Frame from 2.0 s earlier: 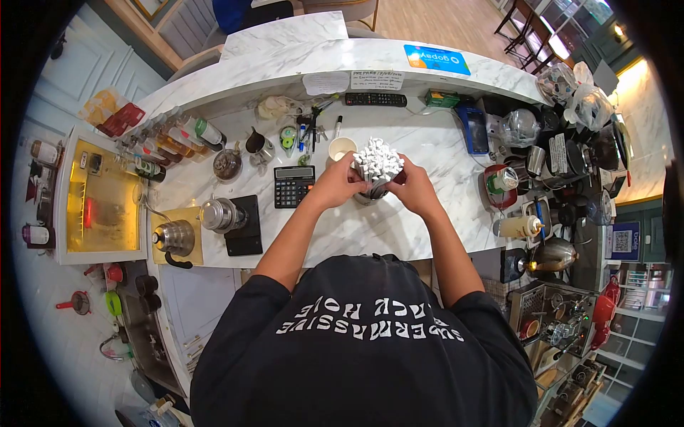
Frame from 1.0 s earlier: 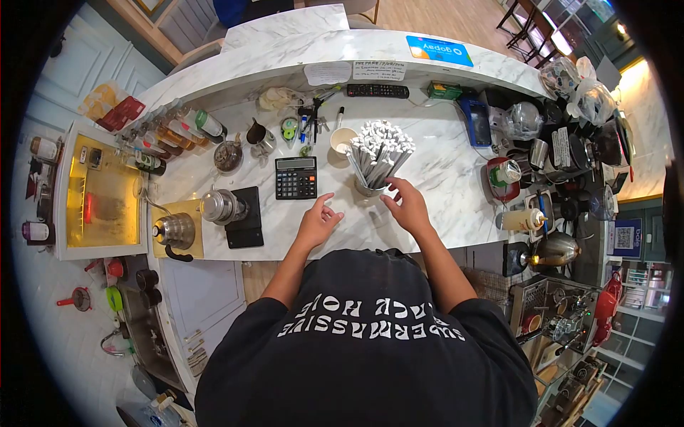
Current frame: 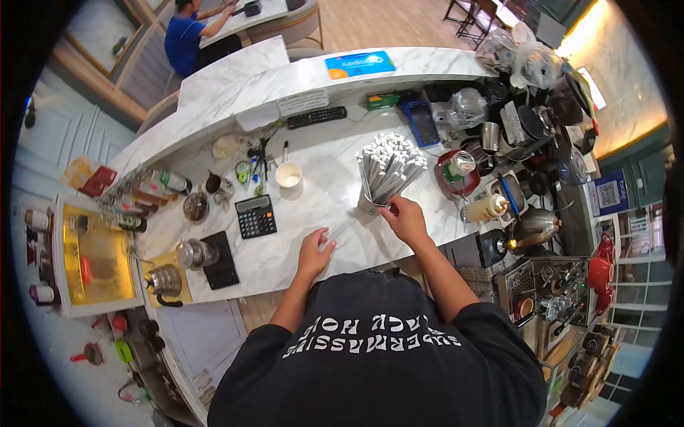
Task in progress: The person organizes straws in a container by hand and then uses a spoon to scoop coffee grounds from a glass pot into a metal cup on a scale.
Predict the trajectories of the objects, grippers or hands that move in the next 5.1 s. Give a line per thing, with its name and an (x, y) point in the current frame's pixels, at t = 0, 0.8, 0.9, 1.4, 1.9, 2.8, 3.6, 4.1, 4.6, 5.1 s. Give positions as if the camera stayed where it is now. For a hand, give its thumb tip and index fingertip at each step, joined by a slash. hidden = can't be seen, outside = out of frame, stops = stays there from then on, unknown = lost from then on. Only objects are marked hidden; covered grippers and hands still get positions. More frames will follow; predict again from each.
bundle of paper-wrapped straws: (389, 165) (417, 104) (415, 102) stops
metal straw container: (370, 203) (401, 133) (400, 131) stops
left hand: (333, 240)/(325, 226) (339, 205)/(323, 192) (339, 205)/(323, 191) (338, 204)/(322, 190) (338, 204)/(322, 191) (334, 247)/(323, 236) (256, 271)/(251, 260) (255, 300)/(248, 290) (214, 306)/(209, 298) (183, 294)/(181, 284)
right hand: (379, 208)/(389, 203) (405, 138)/(413, 135) (404, 135)/(411, 132) (401, 131)/(408, 128) (408, 145)/(412, 135) (371, 225)/(371, 213) (276, 256)/(276, 246) (276, 272)/(275, 261) (221, 281)/(220, 267) (182, 269)/(180, 246)

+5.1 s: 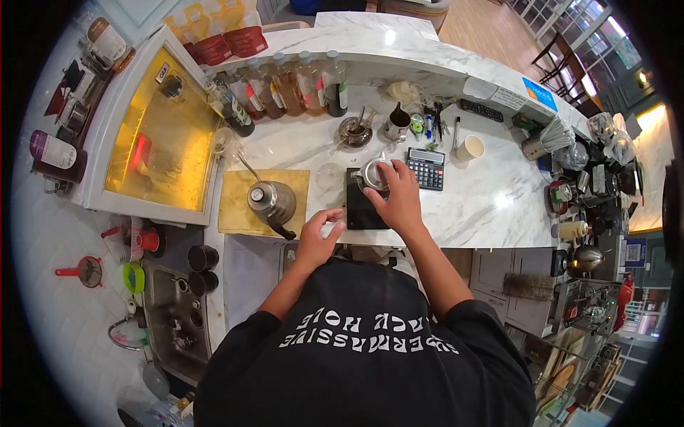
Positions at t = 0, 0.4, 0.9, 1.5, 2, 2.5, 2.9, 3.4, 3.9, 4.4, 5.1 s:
small round metal lid: (377, 174) (378, 173) (404, 172) (420, 209) (417, 206) stops
glass pot of coffee grounds: (355, 131) (355, 131) (355, 131) (355, 131) (355, 131) (355, 132) (349, 132) (322, 127) (344, 180) (349, 172) (350, 174)
metal spoon: (360, 117) (360, 117) (360, 117) (360, 117) (360, 117) (360, 117) (360, 120) (331, 107) (373, 185) (380, 184) (382, 191)
left hand: (341, 222)/(339, 209) (325, 225)/(323, 211) (328, 209)/(327, 197) (322, 172)/(322, 164) (330, 150)/(323, 145) (342, 140)/(334, 142) (339, 138)/(336, 145) (303, 148)/(306, 156) (329, 209)/(323, 224) (340, 202)/(325, 218) (342, 205)/(327, 218)
right hand: (368, 189)/(383, 161) (367, 184)/(383, 157) (385, 177)/(415, 155) (409, 214)/(425, 197) (410, 216)/(420, 194) (409, 212)/(419, 191) (412, 203)/(420, 181) (421, 151)/(439, 121) (367, 198)/(367, 158) (385, 205)/(383, 188) (387, 207)/(383, 191)

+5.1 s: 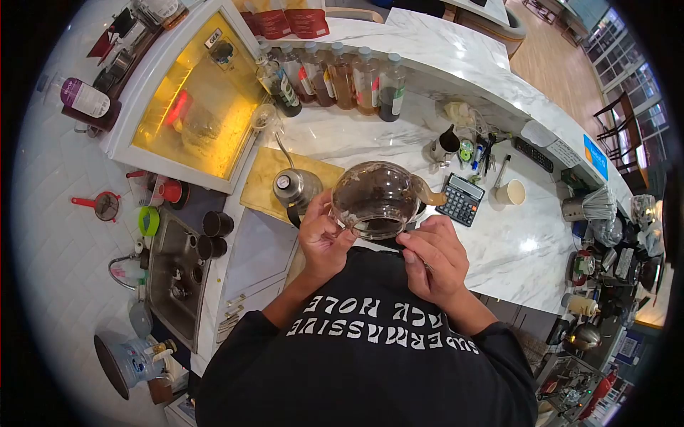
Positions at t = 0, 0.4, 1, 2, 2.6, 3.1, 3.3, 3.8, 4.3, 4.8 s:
glass pot of coffee grounds: (375, 199) (376, 201) (381, 186) (375, 182) (370, 207) (358, 212) (351, 214) (344, 185) (367, 167) (371, 170)
metal spoon: (398, 235) (400, 238) (415, 205) (443, 209) (392, 239) (376, 246) (381, 244) (386, 211) (453, 212) (432, 207)
left hand: (358, 227)/(340, 234) (358, 228)/(340, 235) (363, 210)/(350, 223) (356, 204)/(342, 219) (352, 234)/(334, 241) (346, 240)/(326, 249) (343, 240)/(322, 249) (335, 210)/(319, 223) (353, 187)/(336, 197) (354, 192)/(337, 197)
right hand: (401, 246)/(400, 233) (403, 245)/(401, 236) (428, 206)/(420, 195) (460, 232)/(462, 224) (402, 251)/(401, 243) (389, 257)/(383, 249) (389, 245)/(381, 234) (411, 214)/(400, 205) (465, 226)/(463, 215) (446, 246)/(448, 232)

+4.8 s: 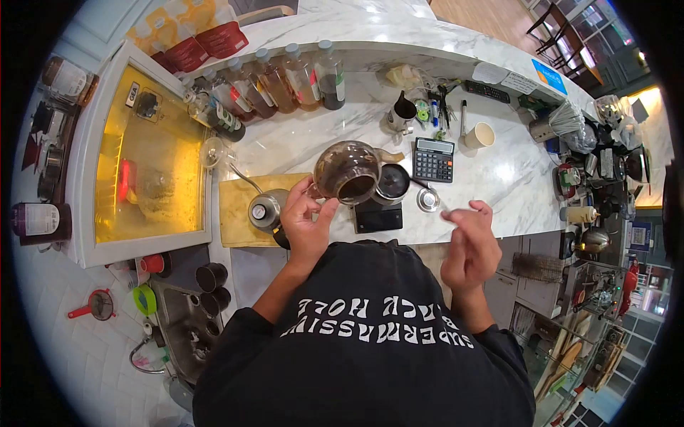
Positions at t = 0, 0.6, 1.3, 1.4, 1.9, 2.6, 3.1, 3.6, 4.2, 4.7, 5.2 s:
glass pot of coffee grounds: (347, 172) (362, 196) (365, 190) (366, 184) (344, 173) (358, 186) (359, 196) (365, 205) (354, 196) (349, 168) (359, 191)
metal spoon: (425, 190) (383, 232) (395, 205) (400, 202) (423, 188) (377, 221) (378, 230) (389, 235) (396, 221) (413, 194) (395, 228)
left hand: (336, 198)/(321, 210) (344, 227)/(325, 231) (348, 215)/(329, 226) (350, 211)/(334, 221) (327, 194)/(320, 208) (334, 214)/(325, 222) (336, 225)/(325, 229) (345, 229)/(331, 235) (337, 221)/(327, 231) (334, 195)/(329, 206) (340, 221)/(328, 230)
right hand: (452, 222)/(452, 210) (393, 249)/(387, 241) (417, 207)/(407, 195) (423, 206)/(413, 194) (437, 201)/(437, 191) (394, 237)/(390, 232) (393, 243)/(387, 236) (392, 239)/(387, 229) (417, 222)/(408, 213) (428, 210)/(425, 204) (410, 248)/(409, 242)

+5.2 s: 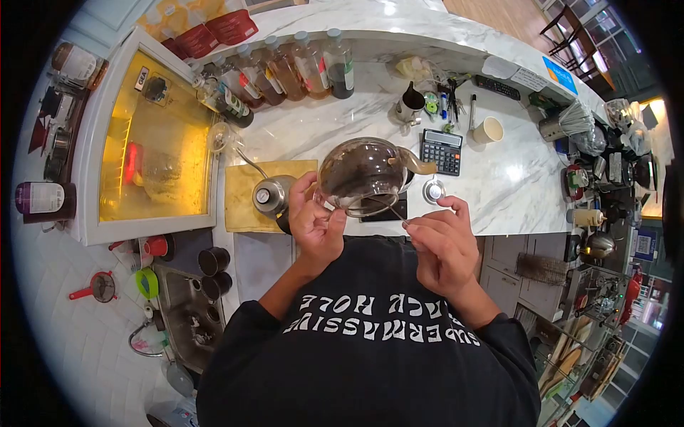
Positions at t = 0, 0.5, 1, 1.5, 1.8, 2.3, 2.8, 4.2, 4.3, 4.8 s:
glass pot of coffee grounds: (362, 175) (351, 187) (351, 184) (357, 171) (343, 157) (337, 158) (342, 172) (343, 164) (340, 163) (340, 172)
metal spoon: (395, 212) (374, 223) (377, 224) (398, 198) (424, 195) (428, 173) (364, 205) (403, 189) (418, 187) (434, 177)
left hand: (342, 205)/(329, 214) (333, 218)/(317, 225) (332, 215)/(316, 223) (338, 199)/(325, 211) (328, 182)/(322, 197) (319, 182)/(316, 196) (320, 198)/(312, 205) (330, 194)/(324, 204) (329, 192)/(324, 204) (328, 201)/(326, 214)
right hand: (410, 234)/(409, 226) (383, 238)/(379, 229) (379, 232)/(375, 221) (416, 202)/(406, 193) (445, 206)/(437, 196) (435, 195)/(435, 186) (377, 223)/(370, 212) (423, 191)/(410, 183) (437, 189)/(424, 181) (444, 193)/(441, 185)

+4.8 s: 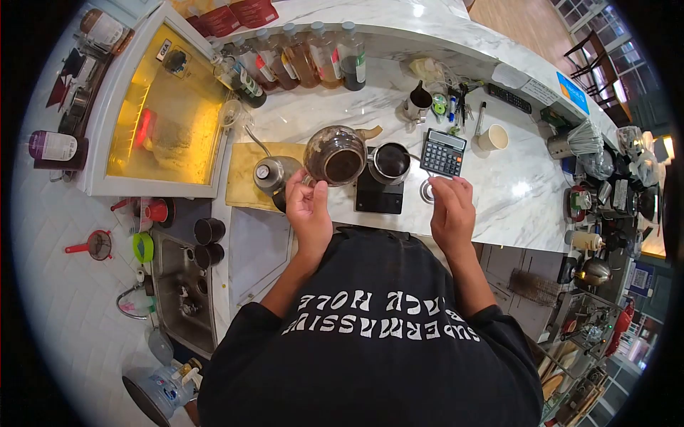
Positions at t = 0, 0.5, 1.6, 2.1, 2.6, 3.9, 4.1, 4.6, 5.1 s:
glass pot of coffee grounds: (336, 155) (358, 163) (368, 156) (340, 146) (344, 145) (369, 105) stops
metal spoon: (425, 170) (388, 193) (397, 174) (424, 164) (428, 162) (375, 101) stops
small thin metal spoon: hidden hidden hidden hidden hidden hidden hidden (427, 91) (441, 93)
left hand: (320, 181)/(317, 193) (339, 193)/(330, 200) (351, 185)/(342, 192) (327, 175)/(326, 185) (329, 173)/(327, 184) (350, 108)/(349, 116) (353, 110)/(352, 118) (354, 114)/(354, 122) (350, 132)/(339, 124)
right hand: (434, 186)/(431, 177) (411, 213)/(407, 202) (418, 171)/(406, 166) (447, 164)/(435, 158) (443, 176)/(443, 167) (426, 122)/(431, 120) (430, 108)/(435, 106) (419, 86)/(421, 81) (448, 92)/(446, 88)

